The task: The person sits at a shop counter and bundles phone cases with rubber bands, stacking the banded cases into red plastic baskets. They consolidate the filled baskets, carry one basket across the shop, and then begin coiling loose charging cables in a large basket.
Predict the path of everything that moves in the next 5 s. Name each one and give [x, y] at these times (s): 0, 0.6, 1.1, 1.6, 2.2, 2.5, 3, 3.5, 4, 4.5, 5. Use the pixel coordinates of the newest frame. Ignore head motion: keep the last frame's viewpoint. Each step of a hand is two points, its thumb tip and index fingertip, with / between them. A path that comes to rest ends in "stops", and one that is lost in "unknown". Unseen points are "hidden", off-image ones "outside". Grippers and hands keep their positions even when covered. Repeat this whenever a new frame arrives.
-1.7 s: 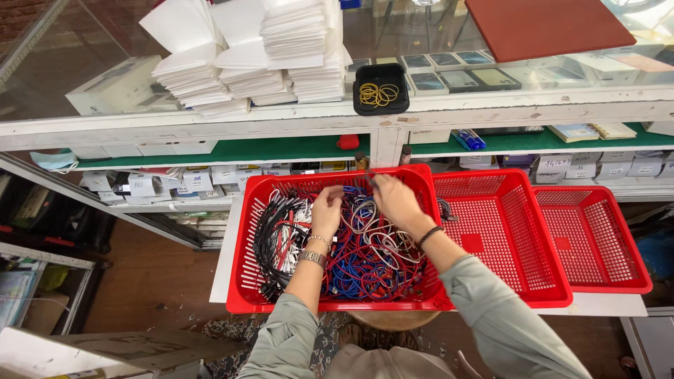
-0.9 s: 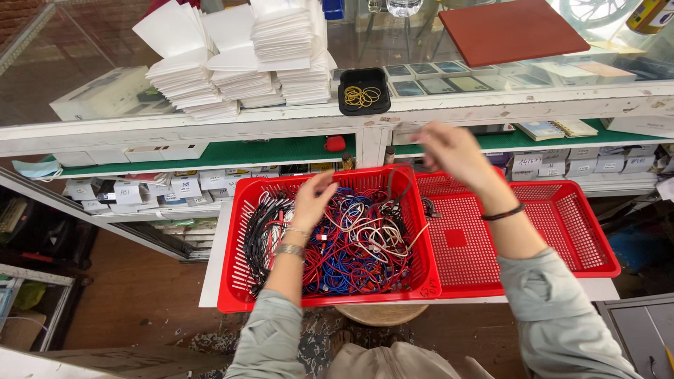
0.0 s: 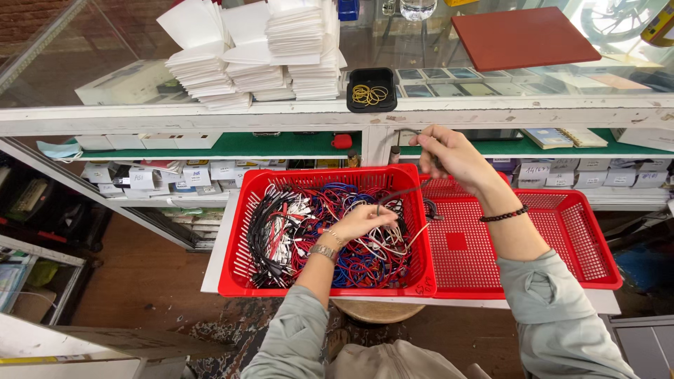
dark gray charging cable: [405, 189] [381, 152] [333, 149] [331, 182] [332, 182] [318, 167] [331, 170] [237, 139] [260, 163] [319, 189] [332, 186]
left hand: [392, 217]/[395, 212] [351, 170]/[362, 180] [308, 168]/[318, 172] [316, 189]/[317, 198] [321, 178]/[317, 194] [296, 150]/[309, 161] [311, 173]/[314, 202] [214, 136]/[233, 137] [245, 148]/[257, 144] [312, 177]/[322, 198] [328, 174]/[337, 193]
right hand: [424, 139]/[414, 147] [406, 143]/[408, 139] [366, 143]/[366, 141] [344, 177]/[342, 175] [348, 182]/[345, 187] [344, 178]/[336, 186] [349, 159]/[347, 172] [337, 182]/[343, 201] [336, 235]/[338, 238] [374, 160]/[374, 162] [340, 173]/[344, 172]

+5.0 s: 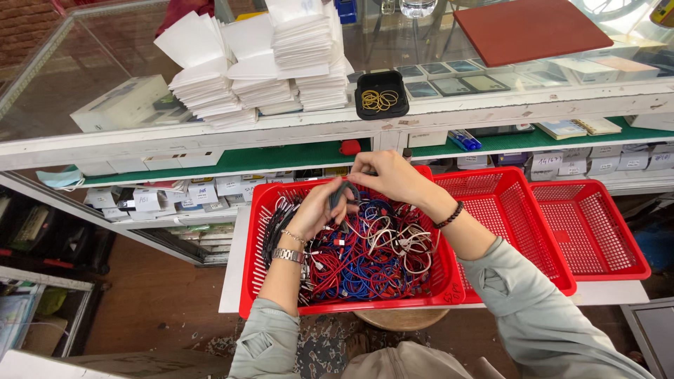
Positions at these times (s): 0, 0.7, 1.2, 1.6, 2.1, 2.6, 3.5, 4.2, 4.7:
dark gray charging cable: [342, 193] [358, 190] [377, 204] [382, 215] [464, 210] [451, 209] [450, 215] stops
left hand: [338, 180]/[348, 199] [356, 195]/[357, 195] [373, 207]/[377, 207] [381, 209]/[382, 208] [444, 209]/[443, 207] [394, 210]/[398, 207] [346, 213]/[353, 209] [375, 195]/[389, 202] [376, 207]/[379, 201]
right hand: [351, 179]/[354, 177] [382, 189]/[375, 177] [402, 194]/[394, 191] [397, 212]/[390, 217] [463, 215]/[457, 208] [443, 210]/[439, 210] [426, 190]/[427, 188] [379, 186]/[374, 183] [385, 201]/[384, 206]

